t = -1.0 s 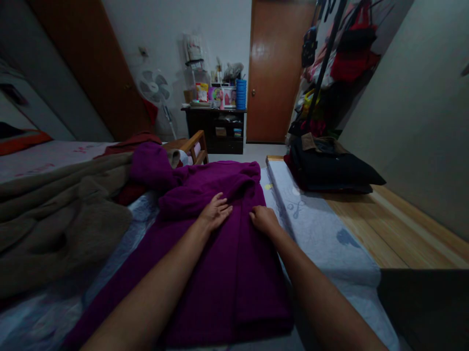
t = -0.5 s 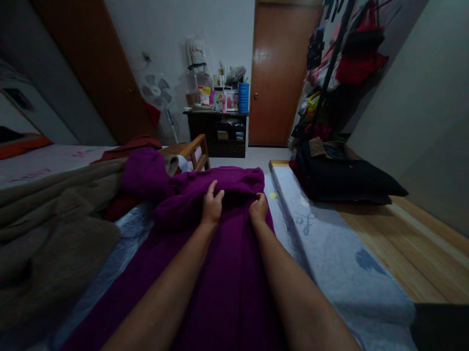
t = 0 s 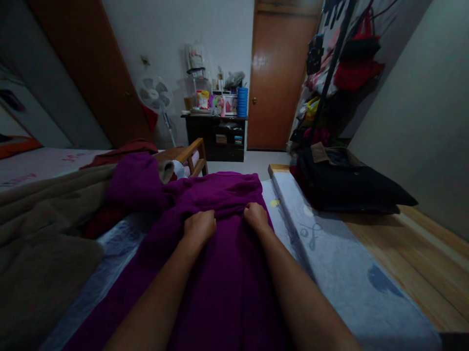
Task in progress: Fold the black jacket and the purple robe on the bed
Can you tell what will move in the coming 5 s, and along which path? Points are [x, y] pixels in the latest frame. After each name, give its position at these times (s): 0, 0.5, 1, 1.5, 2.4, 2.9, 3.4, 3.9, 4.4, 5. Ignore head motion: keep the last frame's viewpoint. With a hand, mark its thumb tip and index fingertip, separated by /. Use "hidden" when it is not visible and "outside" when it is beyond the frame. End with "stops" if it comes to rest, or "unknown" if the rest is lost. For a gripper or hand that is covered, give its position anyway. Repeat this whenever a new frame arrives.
purple robe: [216, 244] [213, 241] [211, 237] [211, 236] [208, 238] [204, 237] [219, 239] [218, 238] [215, 239] [214, 243]
left hand: [216, 221]/[216, 221] [251, 216]/[247, 204] [247, 217]/[254, 208] [247, 220]/[252, 210] [235, 213]/[239, 204] [229, 206]/[232, 202] [218, 213]/[221, 210] [218, 213]/[223, 211] [219, 218]/[222, 213] [228, 213]/[222, 211]
right hand: [248, 209]/[245, 210] [260, 189]/[257, 188] [256, 179]/[253, 171] [256, 176]/[258, 174] [242, 190]/[246, 184] [240, 189]/[245, 188] [243, 189]/[245, 187] [237, 195]/[240, 191] [237, 190]/[242, 183] [240, 214]/[246, 203]

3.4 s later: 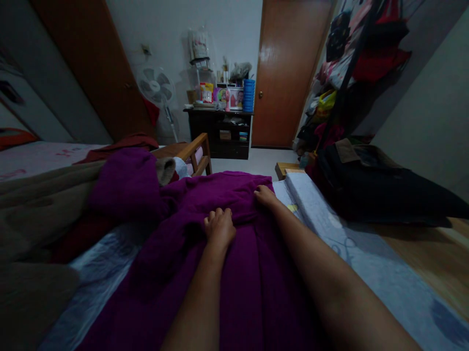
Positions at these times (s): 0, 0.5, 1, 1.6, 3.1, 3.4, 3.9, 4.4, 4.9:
purple robe: [227, 251] [227, 251] [223, 250] [222, 257] [213, 263] [210, 265] [208, 270] stops
left hand: [227, 221]/[229, 216] [227, 221]/[232, 218] [228, 226]/[232, 221] [239, 221]/[232, 217] [227, 230]/[233, 218] [202, 241]/[210, 209] [175, 197]/[184, 193] [185, 231]/[181, 230] [171, 247]/[166, 238]
right hand: [254, 192]/[255, 189] [247, 198]/[251, 194] [247, 192]/[252, 184] [253, 221]/[259, 209] [262, 226]/[254, 220] [256, 225]/[255, 220] [259, 224]/[252, 221] [259, 226]/[254, 221] [256, 222]/[254, 221]

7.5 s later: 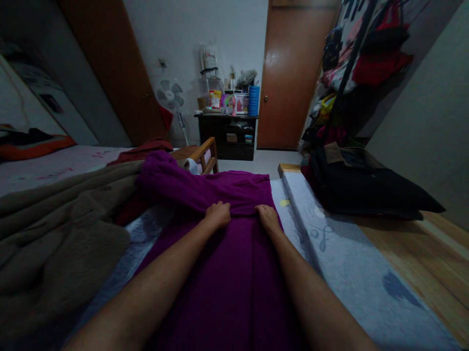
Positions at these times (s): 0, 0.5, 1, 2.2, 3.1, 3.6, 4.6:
purple robe: [220, 241] [215, 233] stops
left hand: [226, 213]/[229, 210] [249, 204]/[246, 208] [249, 213]/[245, 199] [246, 207]/[233, 197] [248, 212]/[247, 198] stops
right hand: [260, 207]/[253, 210] [254, 197]/[250, 191] [248, 188]/[247, 187] [254, 183]/[250, 181] [250, 177]/[250, 178] [252, 184]/[254, 181] [257, 197]/[256, 191]

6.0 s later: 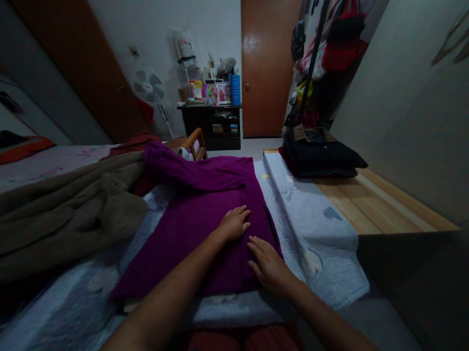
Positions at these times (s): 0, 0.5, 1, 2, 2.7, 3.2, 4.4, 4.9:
left hand: [249, 224]/[251, 212] [258, 256]/[250, 230] [249, 263]/[256, 248] [205, 219]/[208, 212] [160, 164]/[147, 152] [205, 180]/[205, 174] [222, 214]/[223, 206] [227, 195]/[224, 189]
right hand: [252, 263]/[244, 245] [273, 279]/[268, 255] [281, 278]/[269, 267] [254, 252]/[252, 234] [255, 252]/[251, 234] [252, 209]/[248, 208] [258, 226]/[254, 217] [260, 231]/[256, 222]

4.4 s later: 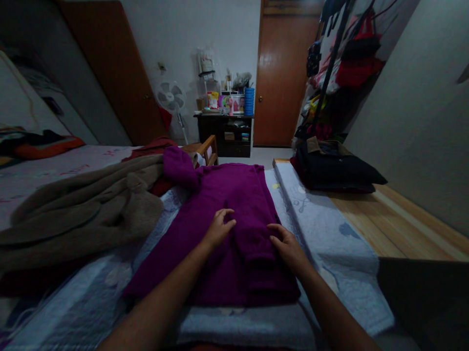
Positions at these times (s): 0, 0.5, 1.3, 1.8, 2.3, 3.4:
purple robe: [218, 224] [223, 223] [219, 222] [221, 226] [219, 220] [226, 208]
left hand: [233, 221]/[234, 213] [239, 202]/[235, 196] [259, 275]/[262, 238] [207, 205]/[209, 198] [180, 163]/[154, 154] [252, 195]/[250, 191]
right hand: [270, 237]/[266, 227] [271, 242]/[267, 232] [267, 237]/[262, 226] [274, 232]/[270, 227] [262, 204]/[257, 198] [253, 185]/[254, 180]

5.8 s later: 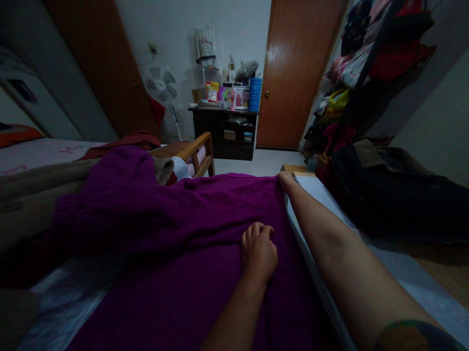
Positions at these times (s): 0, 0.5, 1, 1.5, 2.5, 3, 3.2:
purple robe: [216, 258] [216, 258] [215, 258] [208, 259] [204, 270] [211, 266] [211, 268]
left hand: [269, 243]/[275, 233] [269, 243]/[274, 233] [270, 236]/[270, 232] [259, 229]/[261, 229] [243, 225]/[246, 222] [260, 228]/[262, 224] [267, 231]/[257, 218]
right hand: [271, 170]/[275, 169] [279, 181]/[278, 179] [259, 193]/[265, 189] [260, 193]/[264, 190] [272, 247]/[272, 243] [282, 246]/[269, 236] [280, 246]/[269, 236]

